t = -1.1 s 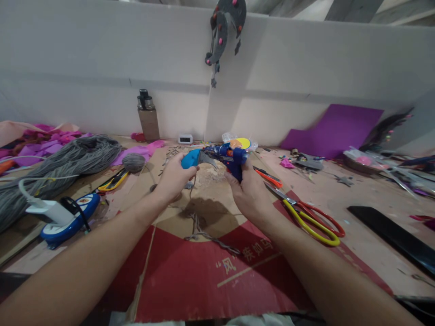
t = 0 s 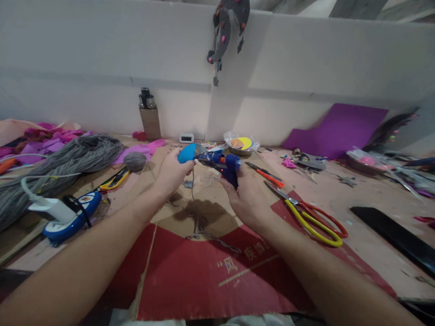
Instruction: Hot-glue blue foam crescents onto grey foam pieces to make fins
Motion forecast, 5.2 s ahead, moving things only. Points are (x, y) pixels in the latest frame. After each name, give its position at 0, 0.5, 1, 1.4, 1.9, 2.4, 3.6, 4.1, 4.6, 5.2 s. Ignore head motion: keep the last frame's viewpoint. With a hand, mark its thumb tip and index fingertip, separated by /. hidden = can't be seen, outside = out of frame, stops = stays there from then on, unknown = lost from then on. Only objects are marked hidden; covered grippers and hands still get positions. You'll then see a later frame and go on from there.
blue foam crescent partly wrapped in grey yarn: (191, 152) (189, 152) (193, 149) (195, 146) (194, 150) (208, 163) (216, 168) stops
blue hot glue gun: (222, 162) (226, 160) (240, 160) (247, 180) stops
loose grey yarn strand: (198, 231) (198, 229) (198, 225) (197, 188) (221, 214) (224, 208) (228, 206) stops
right hand: (223, 177)/(222, 164) (226, 176)/(224, 163) (245, 171)/(242, 162) (214, 173)/(216, 164) (210, 165)/(203, 168) (218, 159)/(213, 163) (227, 158)/(224, 159) (226, 158)/(225, 161) (226, 158)/(228, 163) (225, 159)/(231, 165)

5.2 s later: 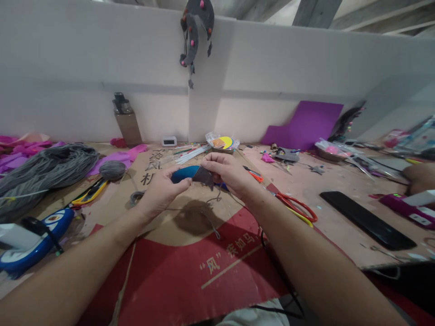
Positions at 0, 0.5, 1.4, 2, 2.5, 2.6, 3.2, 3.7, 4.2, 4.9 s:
blue foam crescent partly wrapped in grey yarn: (195, 173) (194, 173) (193, 169) (193, 171) (194, 170) (193, 170) (186, 179) (192, 180) (189, 176) (187, 176)
right hand: (200, 163)/(207, 168) (201, 165)/(206, 165) (197, 159)/(201, 168) (199, 163)/(200, 166) (200, 161)/(202, 167) (199, 162)/(202, 168) (189, 171)/(192, 177) (199, 156)/(194, 171) (191, 171)/(196, 178) (190, 170)/(196, 178)

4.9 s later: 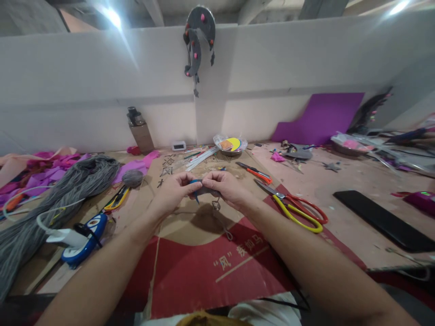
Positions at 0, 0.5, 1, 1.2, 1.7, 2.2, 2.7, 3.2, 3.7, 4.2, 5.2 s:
left hand: (203, 185)/(198, 187) (180, 167)/(180, 170) (173, 162)/(173, 172) (182, 167)/(177, 169) (184, 173)/(174, 174) (182, 171)/(170, 175) (202, 188)/(201, 188) (195, 173)/(200, 184) (195, 183)/(200, 182) (187, 178)/(188, 178) (191, 185)/(194, 186)

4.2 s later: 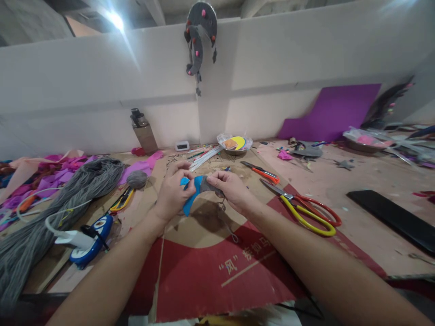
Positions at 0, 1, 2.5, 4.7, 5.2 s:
blue foam crescent partly wrapped in grey yarn: (198, 185) (199, 185) (198, 182) (141, 163) (181, 168)
loose grey yarn strand: (222, 208) (221, 208) (221, 209) (254, 196) (191, 192)
left hand: (190, 179)/(192, 179) (195, 186)/(197, 187) (204, 181)/(202, 185) (146, 162)/(143, 164) (188, 169)/(185, 174)
right hand: (205, 177)/(212, 184) (205, 179)/(210, 185) (205, 181)/(209, 184) (327, 209)/(311, 228) (204, 176)/(208, 179)

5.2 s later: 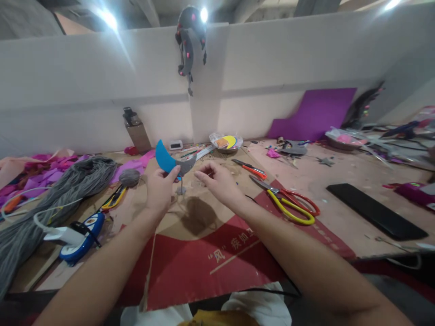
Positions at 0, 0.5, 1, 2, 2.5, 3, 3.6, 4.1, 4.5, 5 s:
blue foam crescent partly wrapped in grey yarn: (173, 165) (184, 172) (176, 168) (174, 170) (185, 174) (178, 172) (177, 170) (176, 170) (180, 176) (173, 173)
loose grey yarn strand: (182, 187) (190, 192) (187, 191) (187, 191) (195, 197) (192, 198) (188, 192) (190, 192) (193, 198) (189, 198)
left hand: (180, 166)/(177, 171) (191, 175)/(188, 183) (184, 168)/(181, 171) (182, 169)/(178, 173) (195, 176)/(194, 176) (187, 171)/(181, 175) (185, 169)/(182, 171) (184, 170)/(179, 171) (190, 175)/(185, 177) (180, 171)/(175, 173)
right hand: (194, 172)/(199, 175) (200, 171)/(203, 176) (201, 172)/(202, 174) (202, 174)/(202, 173) (200, 178)/(194, 180) (195, 188)/(195, 190) (196, 178)/(200, 169) (194, 180)/(195, 181) (191, 187)/(188, 180) (186, 195)/(190, 198)

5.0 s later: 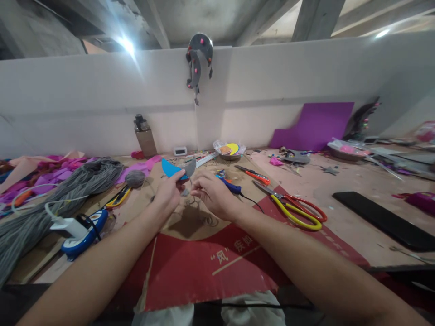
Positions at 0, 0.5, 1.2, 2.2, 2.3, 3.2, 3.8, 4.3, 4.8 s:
blue foam crescent partly wrapped in grey yarn: (178, 172) (185, 176) (184, 175) (183, 175) (186, 176) (173, 170) (191, 173) stops
left hand: (185, 170)/(180, 172) (198, 177)/(189, 177) (194, 174)/(186, 177) (192, 173)/(185, 176) (195, 175)/(188, 177) (182, 168)/(177, 170) (198, 173)/(192, 176) (195, 172)/(189, 174) (196, 174)/(189, 179)
right hand: (190, 192)/(193, 195) (196, 185)/(193, 184) (198, 184)/(197, 185) (197, 184)/(194, 186) (199, 182)/(196, 184) (183, 206)/(191, 220) (200, 177)/(205, 180) (206, 174)/(205, 174) (207, 173)/(208, 175)

